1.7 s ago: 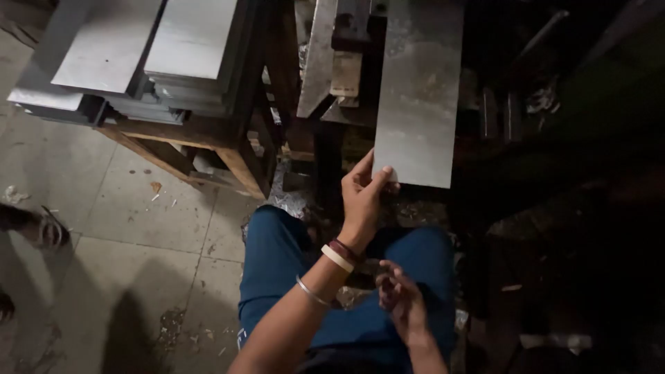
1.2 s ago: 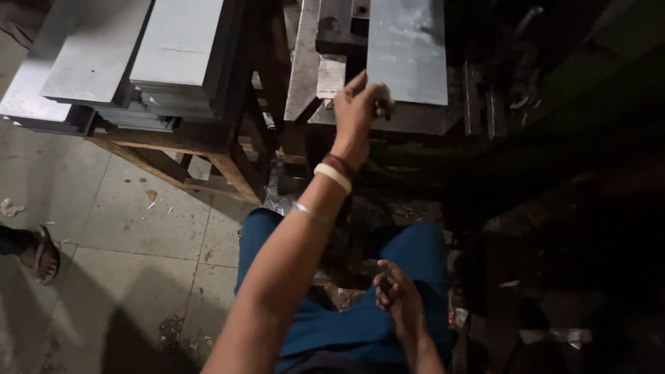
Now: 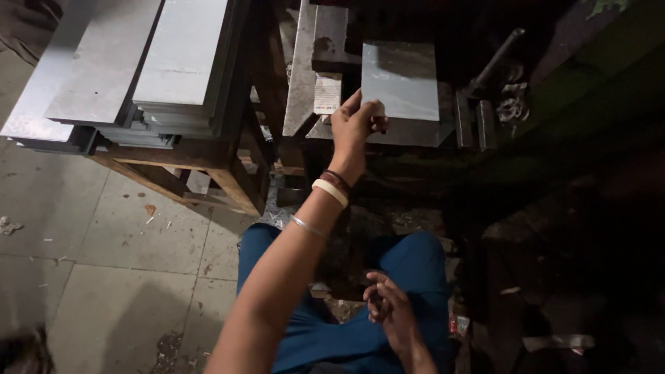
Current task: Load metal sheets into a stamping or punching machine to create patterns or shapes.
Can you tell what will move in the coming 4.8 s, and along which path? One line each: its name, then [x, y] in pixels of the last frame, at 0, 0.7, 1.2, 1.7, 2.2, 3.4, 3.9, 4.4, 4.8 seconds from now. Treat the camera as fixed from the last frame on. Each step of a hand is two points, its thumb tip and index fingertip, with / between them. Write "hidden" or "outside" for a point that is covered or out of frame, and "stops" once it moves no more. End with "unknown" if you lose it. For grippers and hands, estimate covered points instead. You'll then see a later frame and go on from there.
long gray metal sheet: [400, 78] [383, 34] stops
long gray metal sheet: [185, 42] [185, 42] [185, 42] [188, 19] [165, 24] [289, 199] [302, 211] stops
left hand: [377, 100]/[382, 96] [321, 131]/[331, 131] [173, 89]/[103, 130] [172, 115]/[171, 121] [158, 102]/[160, 109] [269, 258]/[298, 237] [309, 253]/[306, 232] [308, 256]/[306, 234] [310, 258]/[299, 232]
right hand: [380, 282]/[368, 276] [382, 287]/[369, 281] [379, 286]/[366, 279] [382, 272]/[369, 264] [376, 269]/[364, 263] [357, 248]/[337, 235] [366, 261]/[350, 238] stops

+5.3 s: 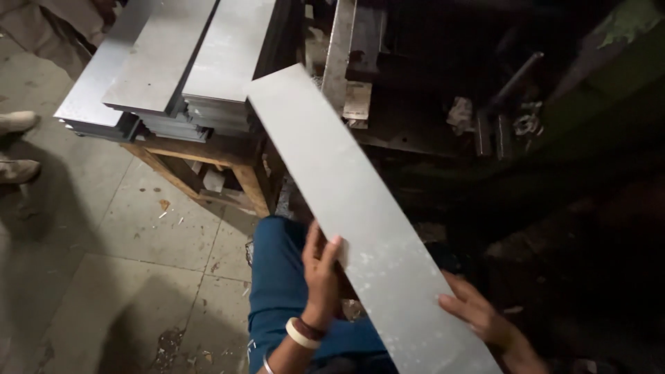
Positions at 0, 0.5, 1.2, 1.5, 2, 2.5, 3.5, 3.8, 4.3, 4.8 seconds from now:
long gray metal sheet: [364, 218] [431, 215] [446, 239] [432, 229] [423, 201] [420, 202] [420, 189] [414, 167] [416, 150] [414, 146]
left hand: [333, 236]/[329, 212] [416, 293]/[411, 258] [407, 250]/[409, 228] [401, 248]/[395, 217] [391, 211]/[380, 178] [388, 212]/[379, 177] [387, 236]/[375, 202] [382, 201]/[380, 174] stops
right hand: [442, 294]/[423, 275] [495, 356]/[490, 341] [496, 308]/[473, 290] [480, 265]/[464, 251] [463, 231]/[454, 217] [458, 234]/[450, 219] [450, 232]/[457, 209] [442, 162]/[429, 158] [437, 161]/[430, 149] [431, 169]/[429, 157]

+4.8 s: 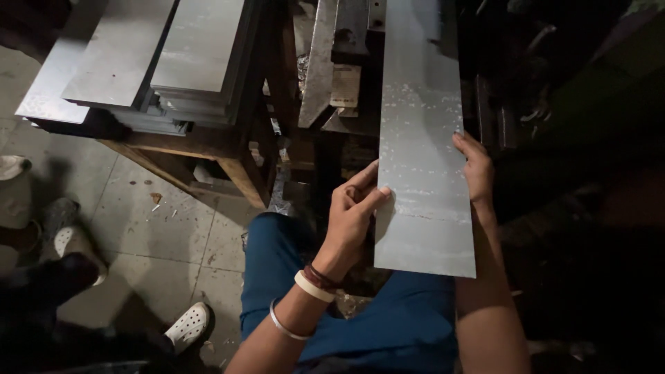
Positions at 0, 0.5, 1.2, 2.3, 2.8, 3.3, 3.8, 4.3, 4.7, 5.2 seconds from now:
long gray metal sheet: [423, 125] [422, 149] [420, 84] [429, 91] [420, 103] [431, 56] [434, 50] [433, 79] [431, 61] [428, 36]
left hand: [387, 189]/[383, 158] [388, 195]/[385, 163] [387, 110]/[386, 92] [391, 114]/[397, 97] [383, 162]/[379, 142] [394, 80]/[396, 66] [393, 86]/[396, 70] [393, 92]/[391, 76] [402, 110]/[407, 109] [401, 62]/[401, 63]
right hand: [442, 151]/[439, 136] [464, 174]/[440, 158] [453, 107]/[435, 98] [445, 235]/[415, 221] [426, 237]/[400, 235] [426, 249]/[402, 244] [405, 259]/[385, 256] [381, 263]/[371, 263] [387, 265]/[374, 264] [391, 263]/[376, 260]

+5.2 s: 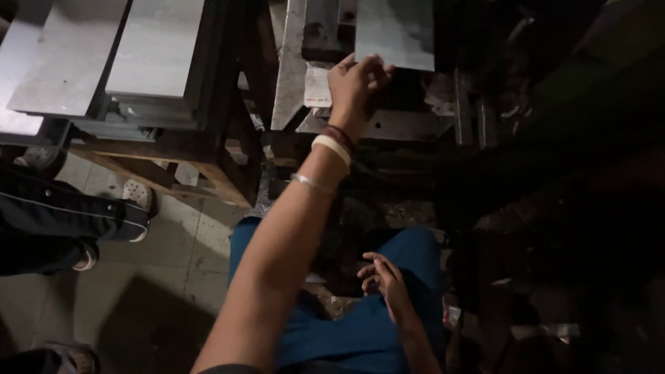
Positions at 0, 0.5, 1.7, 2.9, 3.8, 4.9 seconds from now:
long gray metal sheet: [159, 44] [159, 44] [132, 59] [411, 207] [341, 243] [420, 221]
left hand: [374, 56]/[375, 56] [314, 79]/[317, 84] [103, 147]/[116, 151] [397, 242]/[405, 223] [346, 297]/[350, 279] [401, 255]/[409, 239]
right hand: [377, 257]/[363, 255] [381, 257]/[363, 251] [383, 252]/[367, 250] [475, 315]/[460, 288] [442, 329]/[421, 307] [484, 324]/[468, 298]

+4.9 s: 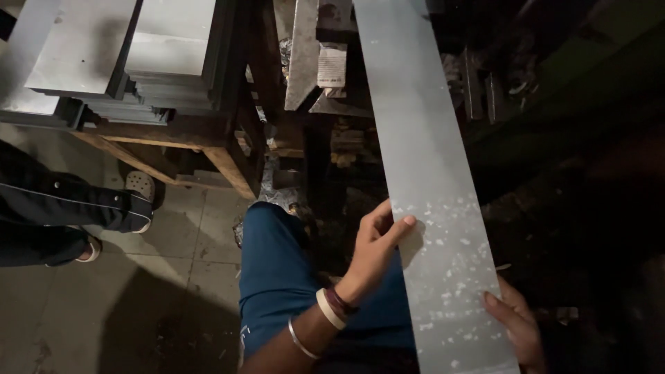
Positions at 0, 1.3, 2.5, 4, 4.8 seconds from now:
long gray metal sheet: [432, 182] [411, 153] [412, 149] [408, 92] [411, 107]
left hand: [412, 217]/[420, 204] [376, 181]/[366, 144] [385, 224]/[372, 181] [379, 161]/[376, 129] [379, 166]/[377, 135]
right hand: [490, 292]/[473, 270] [449, 204]/[431, 184] [447, 195]/[431, 181] [406, 216]/[390, 216] [374, 240]/[366, 241]

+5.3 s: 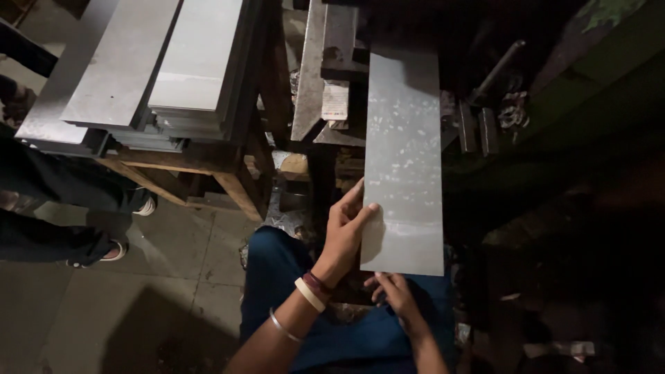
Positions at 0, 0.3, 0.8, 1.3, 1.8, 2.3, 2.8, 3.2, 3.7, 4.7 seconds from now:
long gray metal sheet: [403, 154] [406, 112] [407, 100] [406, 118] [405, 120] [404, 69] [399, 69] [406, 68] [408, 74] [421, 59]
left hand: [375, 206]/[369, 174] [377, 157]/[374, 129] [382, 134]/[382, 107] [382, 133]/[379, 108] [381, 187]/[377, 165] [383, 114]/[388, 102] [380, 102]/[385, 90] [389, 105]/[394, 110] [389, 104]/[389, 121] [351, 268]/[351, 286]
right hand: [378, 273]/[372, 274] [378, 272]/[371, 265] [372, 275]/[366, 268] [368, 279]/[364, 271] [369, 283]/[366, 274] [367, 283]/[363, 274] [366, 287]/[362, 274] [363, 286]/[361, 274] [364, 277]/[360, 273] [378, 281]/[380, 277]

